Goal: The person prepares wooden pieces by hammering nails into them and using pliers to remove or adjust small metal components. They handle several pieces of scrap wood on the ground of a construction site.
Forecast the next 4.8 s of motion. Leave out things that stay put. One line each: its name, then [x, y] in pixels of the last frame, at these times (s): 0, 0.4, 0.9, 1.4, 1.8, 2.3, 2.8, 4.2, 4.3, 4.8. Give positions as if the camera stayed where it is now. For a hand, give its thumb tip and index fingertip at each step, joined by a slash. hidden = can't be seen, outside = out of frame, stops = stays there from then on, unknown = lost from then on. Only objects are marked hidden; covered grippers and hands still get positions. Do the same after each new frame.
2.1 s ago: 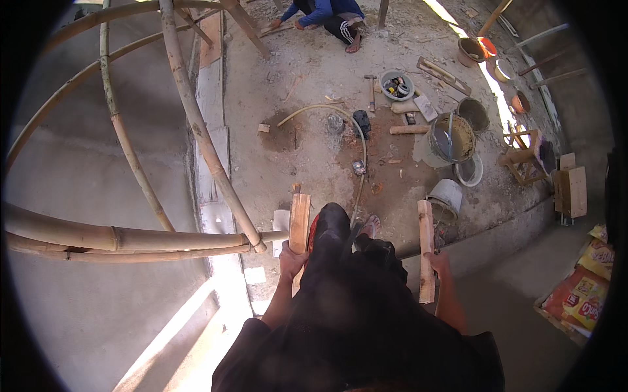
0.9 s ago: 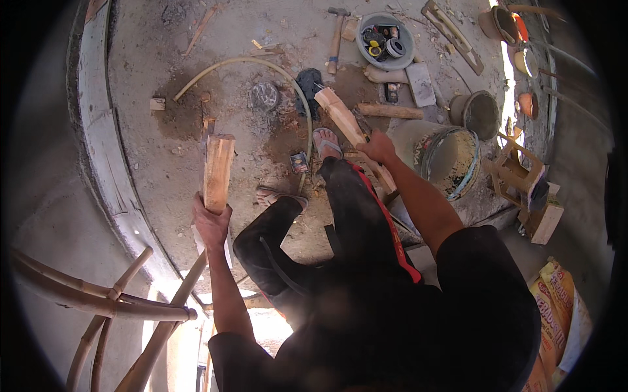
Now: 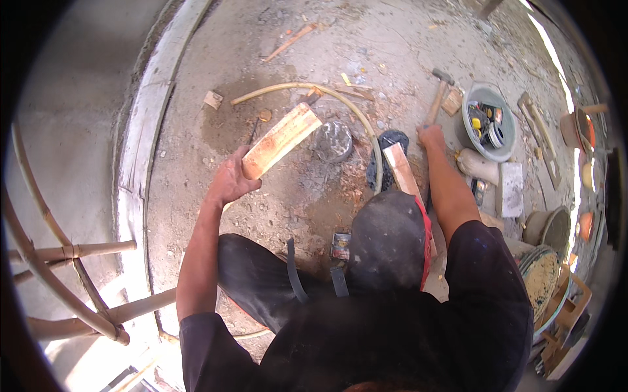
wooden block with splintered end: [278, 143] [229, 132] [226, 122] [231, 128] [235, 139] [222, 145] [224, 149] [235, 143] [234, 143] [219, 162]
wooden-handled hammer: [436, 104] [448, 97] [373, 51] [291, 81] [282, 94] [242, 93] [237, 100] [175, 79] [129, 48] [324, 67]
thin wooden strip: [310, 100] [274, 158] stops
left hand: [258, 183]/[253, 151] [236, 169]/[216, 135] [246, 139]/[222, 112] [252, 138]/[224, 118] [251, 149]/[236, 132] [235, 151]/[224, 137] [230, 146]/[226, 134] [247, 147]/[240, 132] [244, 148]/[237, 133] [221, 169]/[220, 131]
right hand: [419, 126]/[433, 129] [435, 102]/[437, 109] [361, 99]/[369, 90] [298, 121]/[310, 106] [285, 133]/[300, 109] [259, 123]/[276, 109] [263, 126]/[266, 106] [200, 121]/[219, 97] [173, 137]/[187, 111] [334, 75]/[342, 88]

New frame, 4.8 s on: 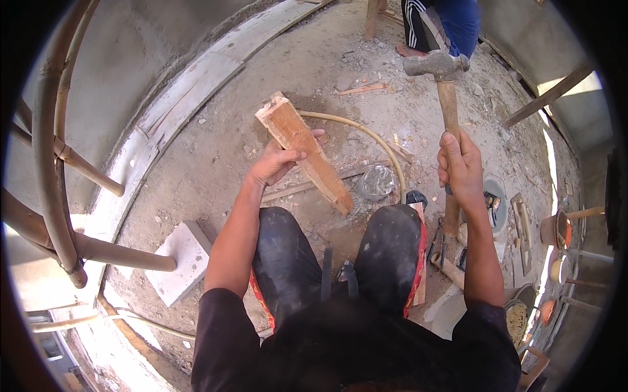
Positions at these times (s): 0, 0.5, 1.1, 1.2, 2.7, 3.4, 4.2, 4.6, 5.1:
wooden block with splintered end: [304, 152] [295, 146] [293, 152] [302, 162] [327, 152] [330, 161] [327, 154] [324, 154] [334, 154]
reddish wooden plank: [422, 253] [422, 253] [421, 233] [421, 237] [413, 253] stops
wooden-handled hammer: [450, 127] [445, 189] [449, 217] stops
blue-handled pliers: [438, 245] [438, 245] [438, 245] [438, 245] [500, 110] [384, 141] [363, 165] [353, 168] [358, 165]
left hand: [309, 157]/[314, 128] [262, 116]/[295, 117] [247, 117]/[281, 112] [264, 119]/[277, 112] [289, 97]/[320, 106] [298, 112]/[327, 125] [297, 118]/[325, 132] [292, 119]/[319, 122] [303, 113]/[328, 126]
right hand: [447, 134]/[441, 143] [440, 189]/[445, 194] [416, 231]/[428, 228] [422, 232]/[432, 231] [508, 133]/[487, 136] [406, 148]/[401, 169] [365, 165]/[376, 180] [354, 189]/[370, 201] [357, 177]/[364, 195]

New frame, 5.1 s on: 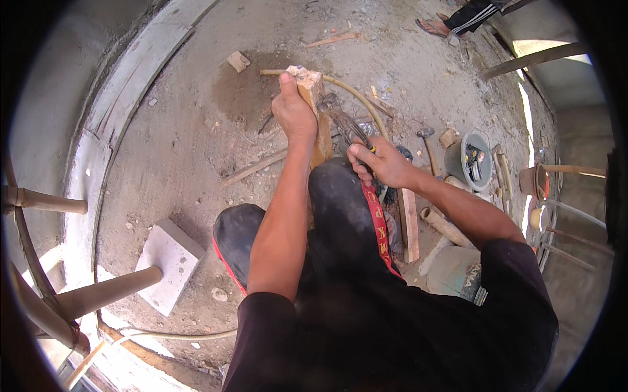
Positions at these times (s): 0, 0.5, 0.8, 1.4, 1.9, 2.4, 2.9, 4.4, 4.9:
wooden block with splintered end: [319, 120] [322, 136] [331, 137] [325, 131] [323, 129] [330, 129] [331, 132] [335, 127] [346, 137]
blue-handled pliers: [351, 131] [373, 150] [366, 148] [387, 146] [352, 136] [392, 145] [356, 137] [377, 143] [416, 158]
left hand: [278, 75]/[307, 86] [281, 87]/[311, 96] [289, 89]/[317, 93] [282, 86]/[309, 86] [277, 86]/[305, 83] [291, 82]/[317, 93] [284, 83]/[314, 88] [298, 80]/[321, 95] [316, 88]/[332, 107]
right hand: [352, 146]/[360, 164] [365, 158]/[385, 178] [361, 165]/[375, 183] [372, 137]/[378, 163] [346, 149]/[355, 167] [374, 137]/[384, 159] [348, 150]/[359, 168] [385, 167]/[379, 172] [416, 170]/[416, 188]

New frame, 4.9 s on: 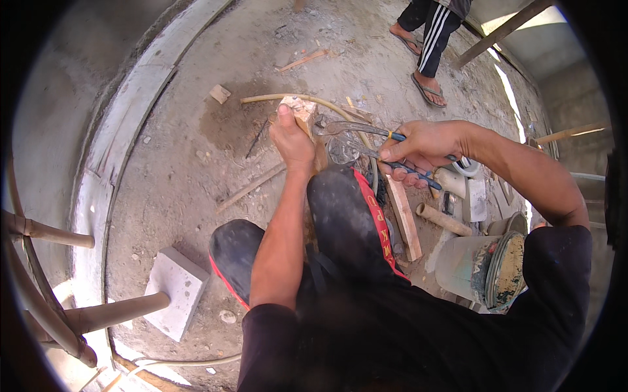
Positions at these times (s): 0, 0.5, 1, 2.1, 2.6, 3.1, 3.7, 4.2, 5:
wooden block with splintered end: [316, 145] [322, 139] [311, 140] [320, 142] [327, 140] [338, 145] [340, 138] [348, 137] [351, 140]
blue-handled pliers: [373, 144] [367, 161] [346, 152] [350, 148] [365, 146] [400, 143] [386, 144] [390, 147] [399, 156]
left hand: [279, 105]/[300, 121] [291, 103]/[309, 119] [272, 105]/[295, 106] [280, 108]/[304, 112] [287, 100]/[310, 113] [310, 104]/[330, 108] [309, 101]/[321, 125] [318, 98]/[333, 121] [317, 98]/[336, 112]
right hand: [380, 158]/[385, 176] [373, 187]/[384, 194] [348, 168]/[351, 176] [349, 166]/[361, 182] [365, 155]/[371, 170] [402, 151]/[421, 166] [397, 144]/[382, 145] [387, 164]/[410, 182] [397, 160]/[400, 182]

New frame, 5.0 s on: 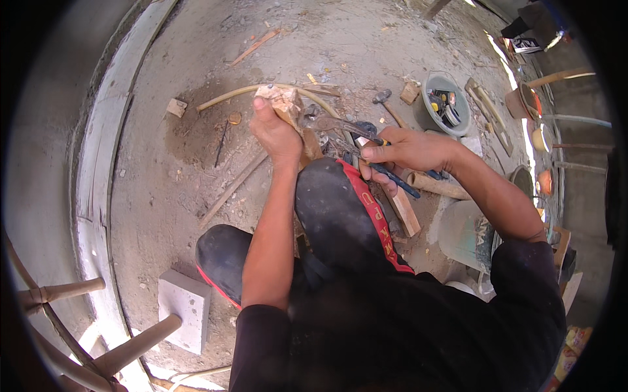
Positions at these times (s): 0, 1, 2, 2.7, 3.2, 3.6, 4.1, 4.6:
wooden block with splintered end: [303, 132] [319, 135] [279, 138] [313, 136] [323, 134] [330, 138] [323, 140] [310, 130]
blue-handled pliers: [361, 142] [362, 145] [405, 129] [371, 138] [349, 138] [378, 150] [366, 155] [335, 130]
left hand: [250, 99]/[283, 103] [276, 96]/[301, 95] [213, 112]/[229, 97] [274, 101]/[292, 98] [282, 100]/[304, 98] [302, 105]/[313, 102] [295, 112]/[305, 105] [259, 98]/[279, 93]
right hand: [358, 149]/[370, 170] [379, 168]/[374, 172] [397, 138]/[395, 139] [386, 148]/[378, 162] [351, 149]/[349, 140] [385, 152]/[383, 165] [373, 161]/[384, 182] [342, 146]/[342, 142]

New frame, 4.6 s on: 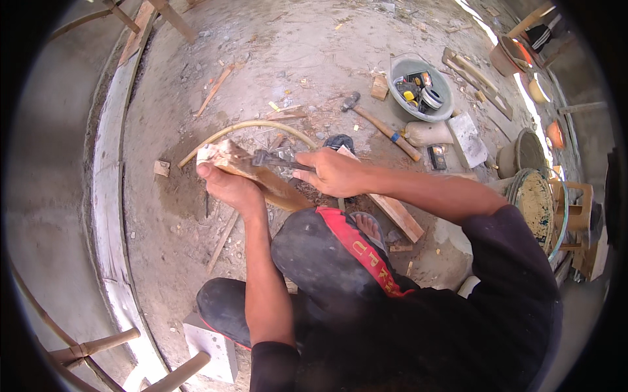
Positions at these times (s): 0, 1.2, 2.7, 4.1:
wooden block with splintered end: [257, 179] [226, 187] [217, 174] [319, 200]
wooden-handled hammer: [381, 126] [381, 126] [378, 128] [403, 180]
blue-handled pliers: [291, 165] [318, 174] [396, 186] [396, 186]
left hand: [193, 172]/[222, 149] [236, 167]/[193, 175] [234, 183]/[216, 178] [340, 190]/[324, 187]
right hand: [300, 180]/[304, 172] [324, 182]/[311, 176] [387, 156]/[394, 135] [404, 191]/[406, 186]

